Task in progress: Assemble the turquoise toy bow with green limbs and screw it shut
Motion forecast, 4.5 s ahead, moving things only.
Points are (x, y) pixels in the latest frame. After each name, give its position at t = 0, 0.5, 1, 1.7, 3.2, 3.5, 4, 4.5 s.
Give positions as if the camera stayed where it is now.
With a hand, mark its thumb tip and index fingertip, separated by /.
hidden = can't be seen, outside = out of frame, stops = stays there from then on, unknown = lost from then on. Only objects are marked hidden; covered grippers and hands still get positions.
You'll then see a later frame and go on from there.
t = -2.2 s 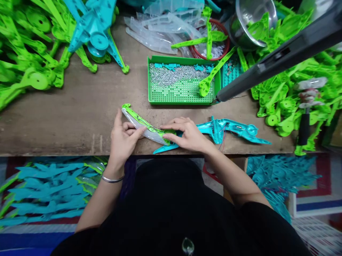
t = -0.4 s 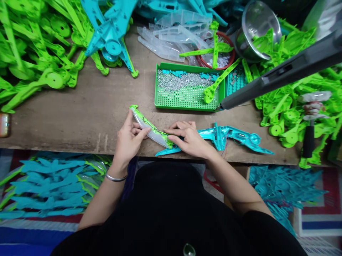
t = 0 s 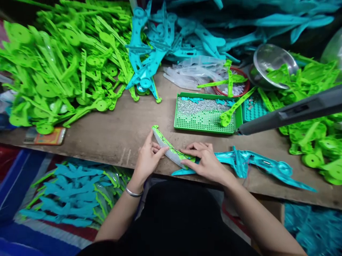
left hand: (168, 147)/(152, 129) (171, 147)/(153, 129) (172, 147)/(154, 129) (117, 82)/(118, 81) (163, 150)/(168, 141) (166, 153)/(171, 142) (167, 154)/(169, 142) (166, 154)/(165, 140)
right hand: (181, 161)/(179, 152) (181, 161)/(178, 151) (181, 160)/(177, 153) (182, 159)/(179, 151) (175, 147)/(172, 147) stops

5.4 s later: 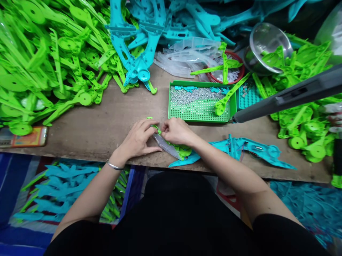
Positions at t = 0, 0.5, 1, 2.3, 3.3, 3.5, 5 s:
left hand: (162, 149)/(159, 134) (164, 149)/(161, 133) (163, 149)/(160, 136) (164, 149)/(162, 136) (164, 149)/(162, 136) (164, 148)/(162, 136) (106, 68)/(94, 63)
right hand: (164, 134)/(162, 135) (163, 133)/(161, 134) (172, 140)/(167, 140) (175, 141)/(170, 142) (178, 140)/(173, 142) (182, 144)/(176, 144) (174, 140)/(169, 143)

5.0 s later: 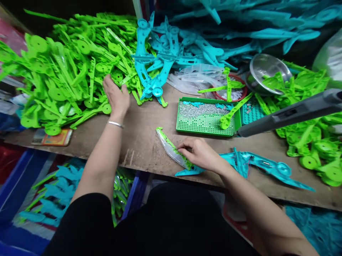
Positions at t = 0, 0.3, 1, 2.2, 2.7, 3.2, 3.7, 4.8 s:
green limb half with clear blade: (171, 150) (171, 149) (176, 152) (166, 146) (166, 146) (164, 144) (163, 143) (173, 155)
green limb cover with round end: hidden (122, 62) (161, 135) (169, 143) (169, 144) (165, 138) (164, 137) (171, 147)
left hand: (128, 85)/(119, 81) (125, 66)/(121, 61) (153, 133)/(149, 128) (155, 124)/(157, 121) (160, 128)/(158, 122) (160, 128)/(158, 122) (164, 126)/(161, 127) (170, 148)/(162, 140)
right hand: (181, 149)/(176, 151) (184, 149)/(180, 151) (188, 150)/(174, 141) (175, 153)/(171, 145) (171, 151)/(169, 143) (166, 151)/(166, 133) (166, 152)/(166, 133) (167, 148)/(164, 148)

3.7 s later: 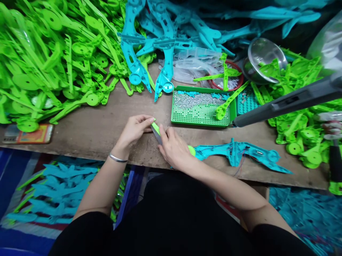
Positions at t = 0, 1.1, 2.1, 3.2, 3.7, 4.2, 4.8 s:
green limb half with clear blade: (158, 137) (169, 148) (162, 147) (168, 142) stops
green limb cover with round end: (158, 130) (166, 140) (165, 142) (170, 136) (172, 133) (169, 136) (172, 137)
turquoise bow body: (235, 151) (235, 151) (235, 151) (237, 143) (239, 139) stops
left hand: (158, 118)/(155, 120) (166, 141)/(156, 133) (187, 155)/(174, 147) (184, 169)/(192, 158) (163, 139)/(168, 138) (171, 130)/(167, 128) (156, 111)/(156, 117)
right hand: (161, 145)/(160, 125) (162, 142)/(159, 141) (177, 138)/(182, 145) unknown

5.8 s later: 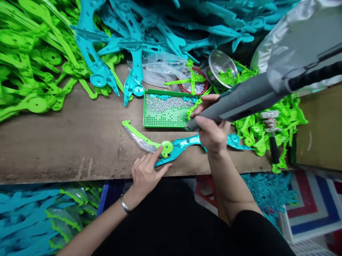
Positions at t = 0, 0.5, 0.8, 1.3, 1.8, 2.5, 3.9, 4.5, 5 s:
grey electric screwdriver: (238, 102) (201, 102) (197, 100) (218, 109) (200, 147) (200, 101) (188, 100) (182, 98) (191, 110)
right hand: (198, 112)/(201, 99) (175, 99)/(178, 96) (172, 100)/(176, 98) (174, 115)/(175, 108) (161, 149)/(164, 143) (168, 103)/(173, 96) (153, 105)/(159, 98) (154, 99)/(160, 98) (152, 120)/(156, 110)

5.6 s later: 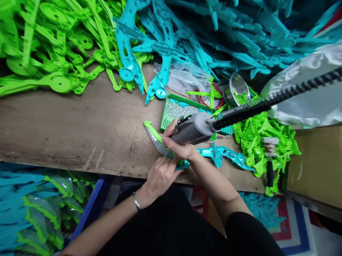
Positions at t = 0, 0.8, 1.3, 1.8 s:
grey electric screwdriver: (192, 131) (210, 106) (212, 107) (172, 98)
right hand: (161, 141)/(166, 141) (183, 105)/(184, 104) (173, 106)/(171, 101) (138, 104)/(143, 106)

